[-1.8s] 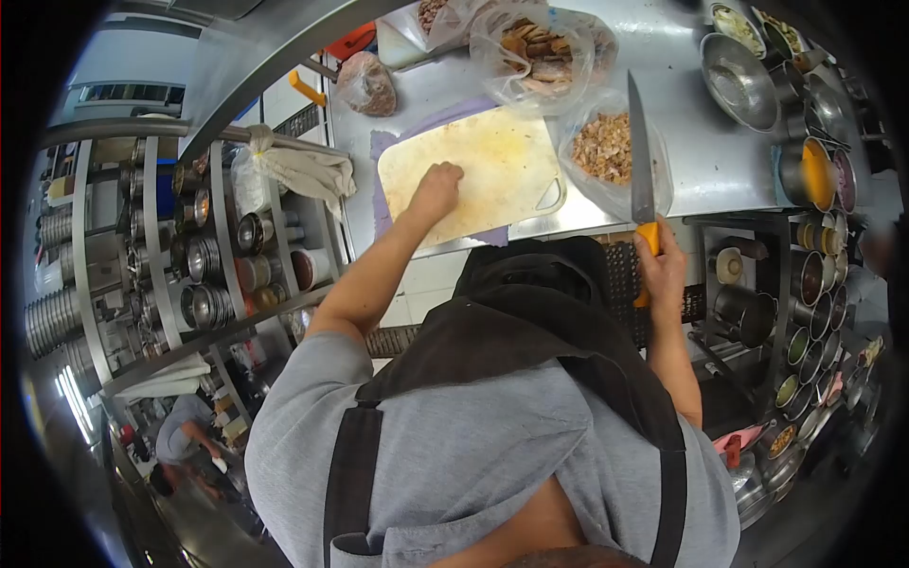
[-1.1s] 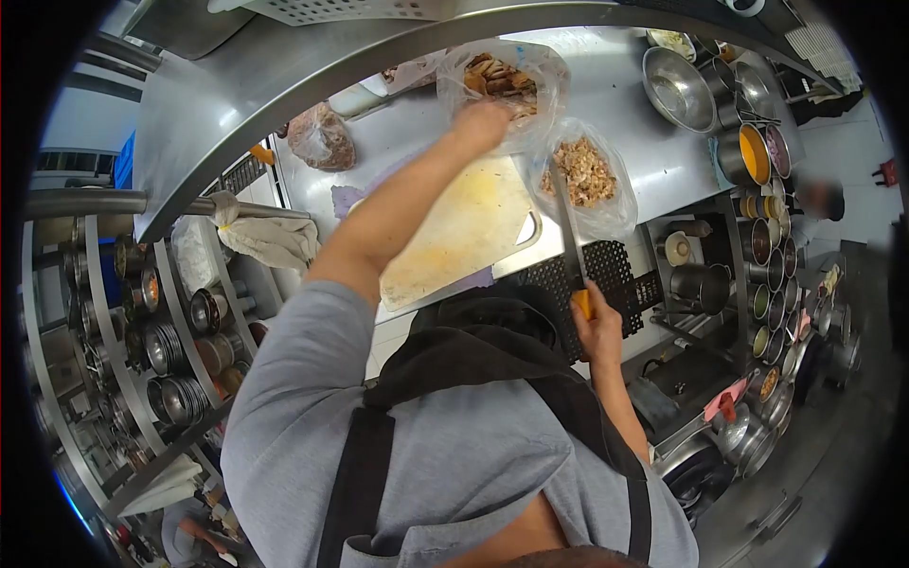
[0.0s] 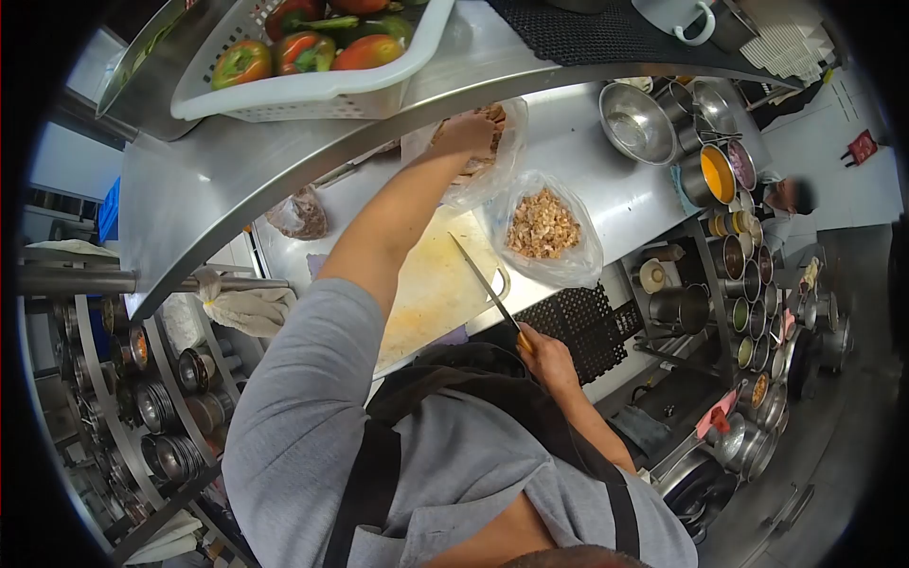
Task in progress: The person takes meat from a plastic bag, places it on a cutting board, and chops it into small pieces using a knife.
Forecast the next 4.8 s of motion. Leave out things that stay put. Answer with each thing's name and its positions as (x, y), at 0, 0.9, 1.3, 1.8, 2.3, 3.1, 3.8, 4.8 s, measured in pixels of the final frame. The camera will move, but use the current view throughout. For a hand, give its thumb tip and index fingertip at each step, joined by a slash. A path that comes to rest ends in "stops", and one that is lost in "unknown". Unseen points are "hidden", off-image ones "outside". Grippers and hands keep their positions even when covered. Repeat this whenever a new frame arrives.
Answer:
long knife with yellow-orange handle: (493, 295) (490, 289) (491, 288) (489, 287) (494, 298) (489, 300) (483, 302) (438, 304)
large pale slice of cooked meat: hidden hidden hidden hidden hidden (404, 259) (383, 297) (405, 302)
small brown curved piece of meat: hidden hidden hidden hidden hidden (403, 281) (362, 288) (362, 288)
left hand: (477, 143)/(482, 136) (473, 136)/(472, 127) (448, 137)/(452, 126) (462, 111)/(463, 103) (469, 105)/(459, 92) (389, 254)/(386, 245) (364, 316)/(367, 307) (393, 270)/(391, 264)
right hand: (522, 344)/(523, 320) (519, 336)/(520, 310) (521, 334)/(522, 310) (519, 338)/(521, 314) (518, 347)/(518, 325) (505, 349)/(512, 323) (502, 354)/(505, 326) (467, 340)/(471, 337)

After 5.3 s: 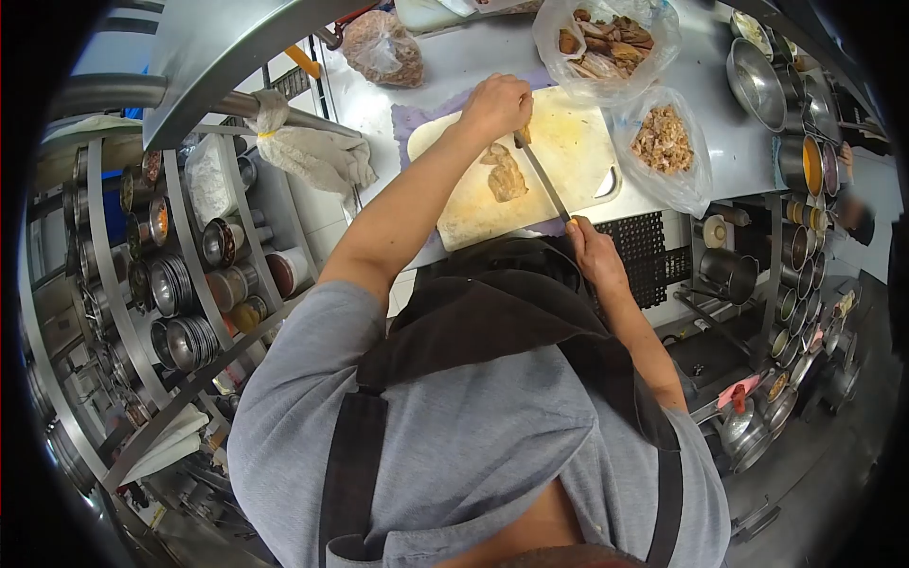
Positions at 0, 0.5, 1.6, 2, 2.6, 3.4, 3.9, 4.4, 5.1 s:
long knife with yellow-orange handle: (548, 185) (549, 184) (572, 193) (569, 192) (567, 193) (538, 175) stops
small brown curved piece of meat: (523, 131) (522, 125) hidden hidden hidden (475, 170) (475, 170) (475, 170) hidden
left hand: (526, 92)/(523, 92) (525, 111)/(519, 107) (513, 137)/(512, 126) (507, 136)/(509, 130) (495, 135)/(501, 127) (432, 187)/(432, 180) (449, 255)/(448, 246) (316, 293)/(314, 288) (282, 310)/(283, 306)
right hand: (572, 221)/(575, 219) (573, 217)/(578, 217) (591, 239)/(594, 233) (588, 241)/(590, 234) (581, 241)/(585, 242) (538, 246)/(536, 232) (574, 293)/(580, 292) (502, 279)/(510, 274) (325, 227)/(330, 219)

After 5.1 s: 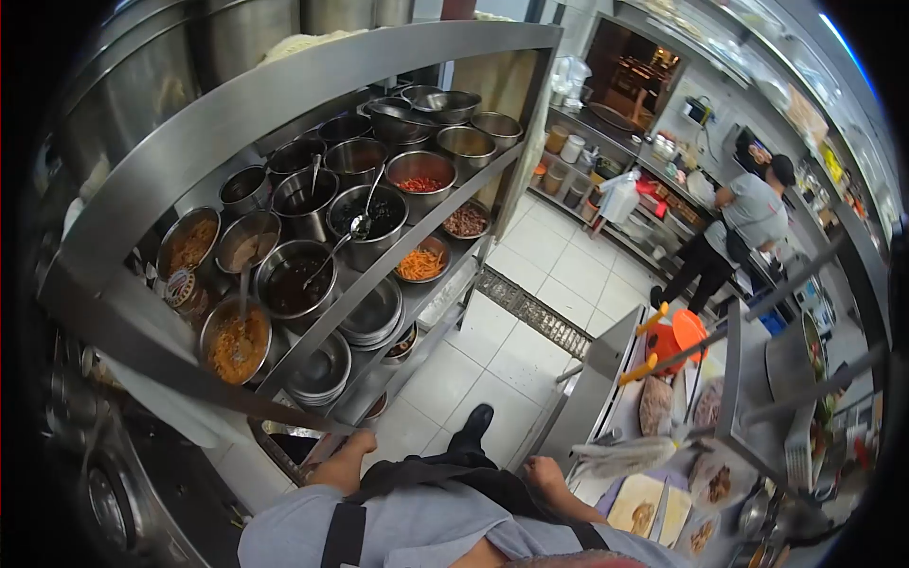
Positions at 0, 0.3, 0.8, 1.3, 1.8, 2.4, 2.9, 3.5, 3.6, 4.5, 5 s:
left hand: (369, 439)/(368, 434) (396, 396)/(394, 395) (446, 344)/(444, 345) (470, 320)/(466, 321) (470, 319)/(466, 318) (537, 243)/(535, 245) (513, 239)/(508, 238) (481, 299)/(477, 299) (482, 309)/(479, 306) (413, 418)/(414, 418) (584, 514)/(590, 509)
right hand: (523, 463)/(526, 459) (541, 406)/(540, 407) (589, 334)/(590, 335) (611, 328)/(613, 329) (600, 333)/(600, 333) (596, 309)/(597, 314) (594, 308)/(595, 313) (580, 377)/(579, 382) (581, 385)/(581, 389) (505, 501)/(504, 509) (570, 555)/(564, 561)

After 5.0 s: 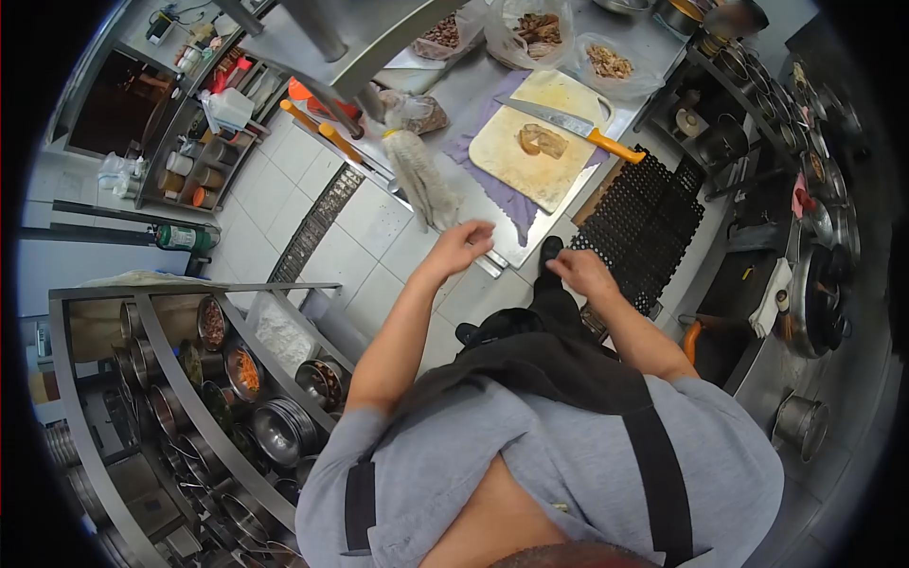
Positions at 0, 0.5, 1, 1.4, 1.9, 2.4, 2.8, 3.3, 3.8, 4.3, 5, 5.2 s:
left hand: (489, 241)/(489, 226) (489, 186)/(489, 186) (496, 192)/(496, 192) (494, 197)/(492, 192) (495, 190)/(487, 192) (502, 164)/(504, 169) (505, 115)/(510, 119) (606, 17)/(599, 22) (531, 108)/(530, 105) (547, 130)/(540, 127) stops
right hand: (550, 259)/(560, 261) (607, 141)/(606, 127) (609, 148)/(599, 124) (607, 149)/(597, 126) (603, 148)/(591, 129) (603, 148)/(591, 130) (603, 147)/(592, 129) (602, 152)/(593, 134) (607, 152)/(600, 138) (606, 153)/(598, 136) (596, 140)/(594, 138) (597, 134)/(595, 142)

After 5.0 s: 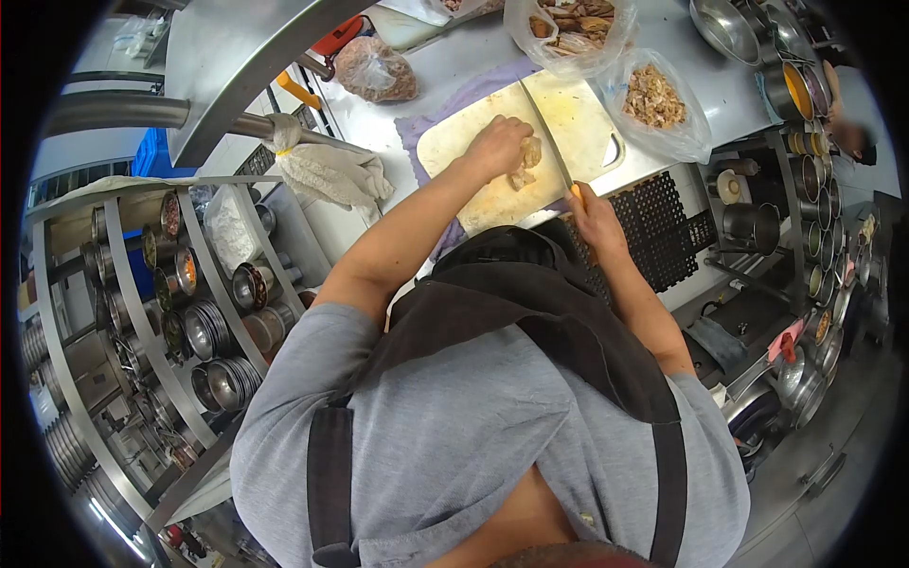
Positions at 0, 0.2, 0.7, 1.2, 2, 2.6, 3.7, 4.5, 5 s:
long knife with yellow-orange handle: (555, 151) (550, 147) (534, 142) (530, 140) (526, 141) (524, 141) (519, 144) stops
left hand: (521, 146)/(527, 131) (520, 152)/(524, 136) (521, 152)/(523, 136) (521, 152)/(521, 136) (513, 147)/(518, 136) (513, 146)/(516, 137) (506, 150)/(508, 140) stops
right hand: (569, 192)/(574, 183) (573, 186)/(573, 188) (554, 172)/(558, 175) (552, 172)/(556, 175) (543, 169)/(549, 174) stops

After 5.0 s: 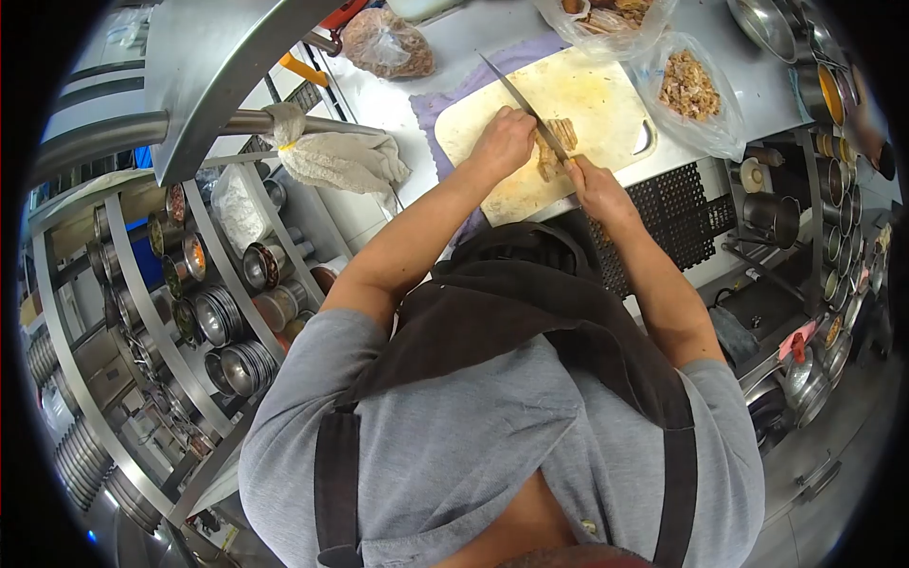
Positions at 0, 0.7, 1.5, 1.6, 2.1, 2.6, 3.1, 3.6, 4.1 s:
long knife with yellow-orange handle: (541, 128) (561, 125) (546, 137) (542, 133) (554, 147) (551, 135) (539, 133) (538, 117) hidden
large pale slice of cooked meat: (552, 148) (567, 147) (564, 146) (563, 148) (564, 145) stops
small brown curved piece of meat: hidden hidden (501, 136) (501, 136) (501, 136) (502, 140) (503, 145) (504, 149) (537, 154)
left hand: (531, 130)/(530, 126) (544, 154)/(547, 144) (540, 160)/(542, 147) (541, 160)/(543, 148) (545, 158)/(543, 149) (541, 157)/(544, 146) (539, 150)/(536, 149) (492, 138)/(496, 131) (530, 155)/(532, 138)
right hand: (568, 160)/(572, 163) (586, 166)/(589, 169) (573, 175)/(578, 177) (567, 170)/(573, 172) (583, 188)/(586, 190) (574, 176)/(579, 179) (563, 171)/(569, 173) (567, 167)/(571, 163) unknown

